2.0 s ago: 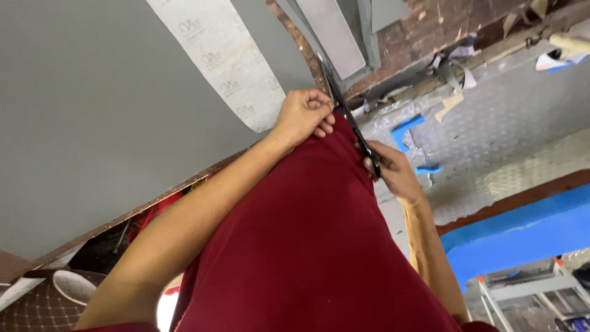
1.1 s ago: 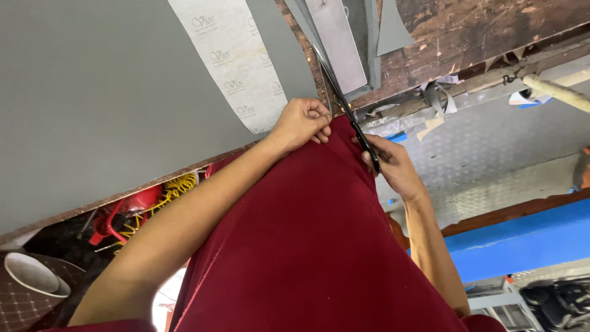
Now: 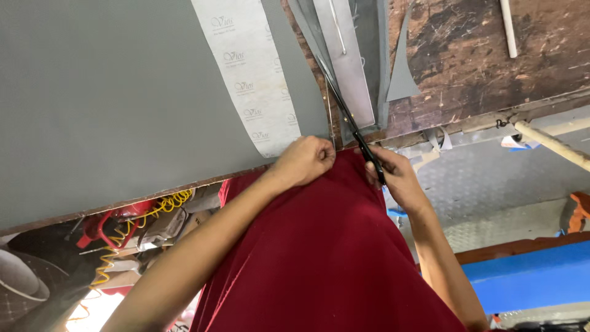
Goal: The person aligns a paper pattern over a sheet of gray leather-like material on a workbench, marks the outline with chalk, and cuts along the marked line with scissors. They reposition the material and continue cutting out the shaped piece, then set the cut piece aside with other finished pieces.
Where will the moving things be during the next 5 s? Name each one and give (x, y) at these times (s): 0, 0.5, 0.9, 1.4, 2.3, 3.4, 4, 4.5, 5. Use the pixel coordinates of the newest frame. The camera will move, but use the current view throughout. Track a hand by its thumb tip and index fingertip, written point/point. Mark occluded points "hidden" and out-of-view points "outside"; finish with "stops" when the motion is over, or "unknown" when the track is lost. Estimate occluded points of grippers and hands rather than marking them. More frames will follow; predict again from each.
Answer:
black tailor's scissors: (352, 122) (347, 115) (340, 102) (334, 86) (316, 60) (296, 24) outside outside outside
thin gray trimmed strip: (329, 113) (313, 107) (304, 101) (283, 90) (248, 70) (206, 29) (187, 7) outside outside
left hand: (330, 160)/(328, 161) (307, 171)/(304, 171) (294, 176)/(294, 178) (268, 181)/(267, 180) (232, 190)/(230, 192) (191, 195)/(191, 200) (157, 194)/(164, 196) (145, 192)/(147, 196) (131, 189)/(132, 194)
right hand: (366, 166)/(359, 154) (362, 157)/(355, 146) (356, 147)/(348, 136) (348, 134)/(341, 121) (329, 110)/(323, 101) (302, 77)/(298, 68) (286, 57)/(284, 49) (268, 38)/(270, 34) (252, 20)/(256, 15)

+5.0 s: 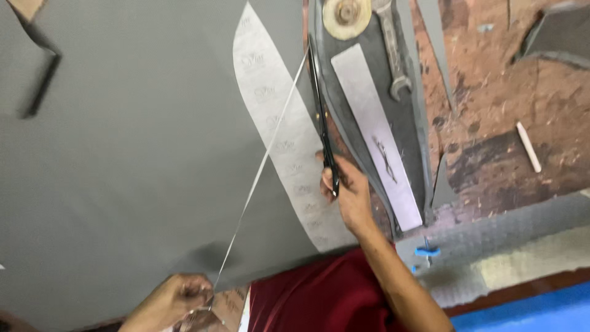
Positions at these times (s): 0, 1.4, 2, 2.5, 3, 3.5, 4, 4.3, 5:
black tailor's scissors: (324, 120) (388, 149) (513, 200) (508, 255) (539, 193) outside outside outside outside
thin gray trimmed strip: (263, 164) (244, 138) stops
left hand: (210, 298)/(210, 302) (219, 276)/(217, 272) (429, 176)/(448, 150) (466, 224)/(475, 212) (477, 187)/(477, 167) outside outside outside outside
right hand: (323, 170)/(319, 156) (385, 199)/(380, 183) (492, 239)/(489, 226) (491, 278)/(480, 265) (540, 233)/(520, 217) outside outside outside outside

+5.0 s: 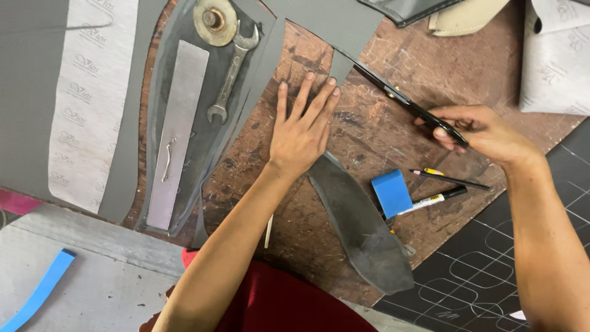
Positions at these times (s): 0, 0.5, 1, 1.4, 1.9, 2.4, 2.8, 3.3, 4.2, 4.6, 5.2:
black tailor's scissors: (401, 99) (391, 94) (352, 64) (354, 57) (345, 51) (393, 108) (373, 211) (306, 227) (267, 227) stops
gray offcut with flared end: (201, 221) (201, 221) (201, 221) (287, 62) (294, 52) (258, 164) (211, 217) (201, 231) hidden hidden hidden
metal ruler with handle: (177, 134) (177, 134) (177, 134) (177, 134) (177, 134) (177, 134) (177, 134) (177, 134) (177, 134) (189, 136) (180, 145)
left hand: (327, 120)/(336, 89) (331, 123)/(337, 97) (334, 129)/(339, 105) (305, 111)/(309, 82) (305, 112)/(299, 78) (279, 175)/(297, 154) (182, 275)/(192, 256) (177, 266)/(185, 253) (117, 203)/(129, 194) (127, 170)/(137, 162) (80, 116)/(66, 81)
right hand: (438, 132)/(423, 120) (430, 127)/(414, 113) (395, 100)/(384, 90) (400, 97)/(390, 82) (390, 92)/(383, 79) (420, 152)/(413, 138) (391, 253)/(375, 227) (313, 234)/(315, 221) (244, 212)/(250, 204) (193, 140)/(207, 141) (193, 154)/(203, 155)

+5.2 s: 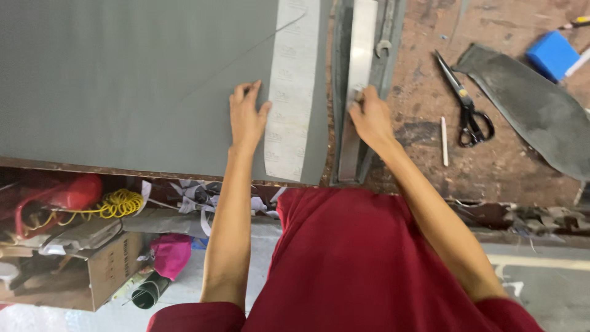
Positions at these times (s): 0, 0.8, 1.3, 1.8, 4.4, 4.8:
thin gray trimmed strip: (249, 51) (250, 44) (251, 39) (127, 32) (125, 42) (125, 42)
metal ruler with handle: (357, 88) (412, 117) (412, 124) (417, 103) stops
steel wrench: (387, 26) (387, 26) (387, 26) (387, 26) hidden (383, 41)
left hand: (273, 105)/(263, 81) (288, 89)/(287, 61) (205, 58)/(202, 53) (175, 35)/(169, 16) (287, 71)/(281, 39) (291, 74)/(289, 33)
right hand: (356, 104)/(363, 103) (406, 130)/(412, 129) (424, 121)/(430, 116) (297, 117)/(319, 108) unknown

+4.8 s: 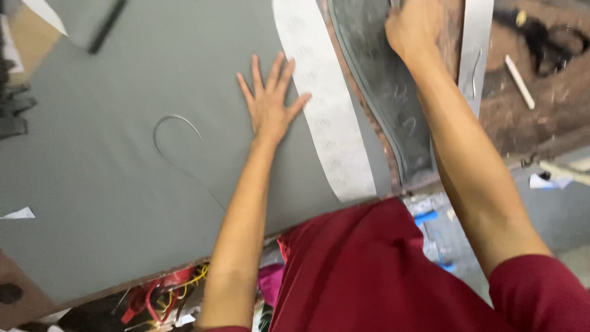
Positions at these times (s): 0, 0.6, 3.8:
steel wrench: (395, 9) (303, 33) hidden
left hand: (313, 97)/(292, 60) (314, 99)/(295, 59) (347, 183)/(330, 140)
right hand: (398, 11)/outside (320, 58)/(322, 45) (370, 97)/(369, 83)

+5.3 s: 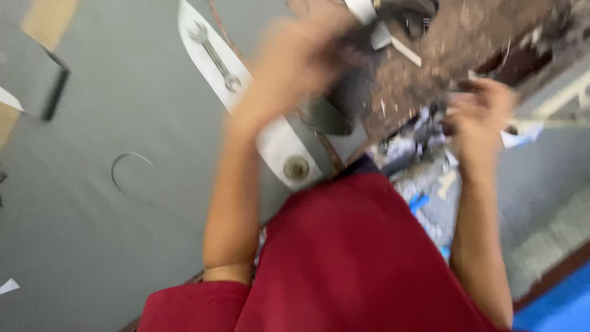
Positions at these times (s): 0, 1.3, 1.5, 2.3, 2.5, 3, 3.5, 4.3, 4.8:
dark worn leather template piece: (323, 101) (236, 135) stops
gray cut leather panel: (348, 138) (325, 68) (320, 76) (338, 89) stops
white chalk pencil: (406, 51) (406, 51) (406, 51) (417, 61) (404, 87) (377, 119) (353, 117) (360, 124) (368, 118)
right hand: (455, 107)/(467, 90) (366, 99)/(368, 96) (356, 89)/(360, 87) (429, 79)/(424, 69) (414, 105)/(413, 93) (381, 128)/(379, 125) (367, 128)/(353, 120) (375, 125)/(359, 121) (381, 122)/(367, 114)

